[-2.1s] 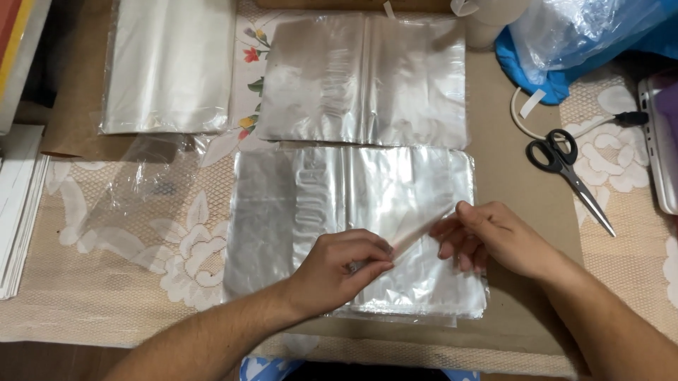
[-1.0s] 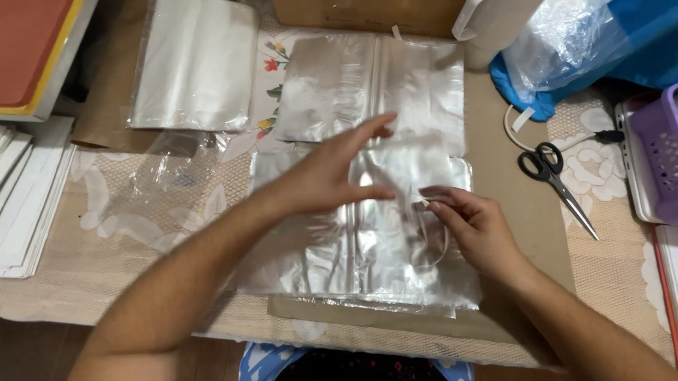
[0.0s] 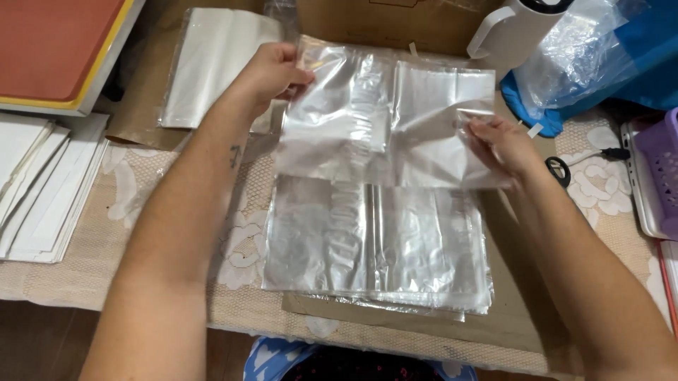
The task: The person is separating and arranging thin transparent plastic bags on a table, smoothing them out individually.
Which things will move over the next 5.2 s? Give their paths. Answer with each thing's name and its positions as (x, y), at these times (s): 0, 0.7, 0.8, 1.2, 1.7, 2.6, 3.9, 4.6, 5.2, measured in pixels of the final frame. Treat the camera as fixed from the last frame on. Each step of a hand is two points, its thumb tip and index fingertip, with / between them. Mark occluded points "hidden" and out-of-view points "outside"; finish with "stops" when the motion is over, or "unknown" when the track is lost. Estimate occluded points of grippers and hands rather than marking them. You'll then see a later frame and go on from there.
transparent plastic bag: (374, 238) (374, 238) (374, 238) (374, 238) (374, 238) (379, 223) stops
left hand: (312, 78)/(315, 68) (379, 91)/(376, 61) (416, 170)/(416, 151) (437, 264)/(429, 227) (418, 273)/(425, 233) (415, 234)/(413, 232) (401, 223)/(427, 207) (402, 220)/(412, 169) (413, 250)/(415, 248)
right hand: (472, 128)/(465, 127) (465, 127)/(490, 90) (452, 190)/(449, 161) (453, 276)/(437, 252) (453, 281)/(440, 262) (470, 249)/(471, 238) (446, 271)/(446, 265) (461, 284)/(439, 260) (464, 216)/(455, 214)

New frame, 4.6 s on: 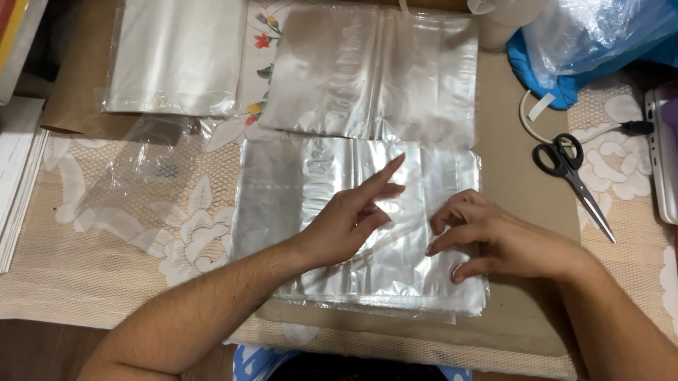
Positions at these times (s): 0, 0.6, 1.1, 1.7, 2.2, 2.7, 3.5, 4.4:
left hand: (387, 215)/(397, 156) (399, 250)/(401, 248) (399, 233)/(386, 235) (403, 250)/(400, 244) (392, 222)/(414, 190) (400, 249)/(400, 240) (406, 279)/(413, 243) (404, 276)/(409, 240)
right hand: (452, 287)/(429, 258) (458, 210)/(448, 206) (443, 282)/(439, 271) (447, 211)/(445, 210) (447, 278)/(443, 264) (447, 213)/(448, 210) (435, 226)/(434, 221) (442, 222)/(434, 219)

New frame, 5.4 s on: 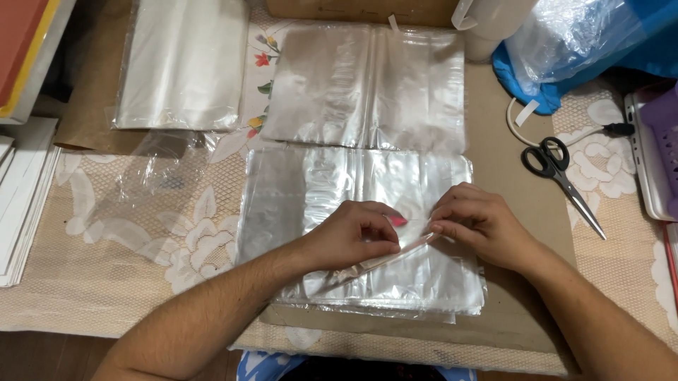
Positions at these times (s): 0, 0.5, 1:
left hand: (397, 252)/(396, 245) (388, 232)/(410, 181) (397, 248)/(407, 232)
right hand: (428, 227)/(427, 223) (450, 281)/(433, 261) (444, 271)/(437, 266)

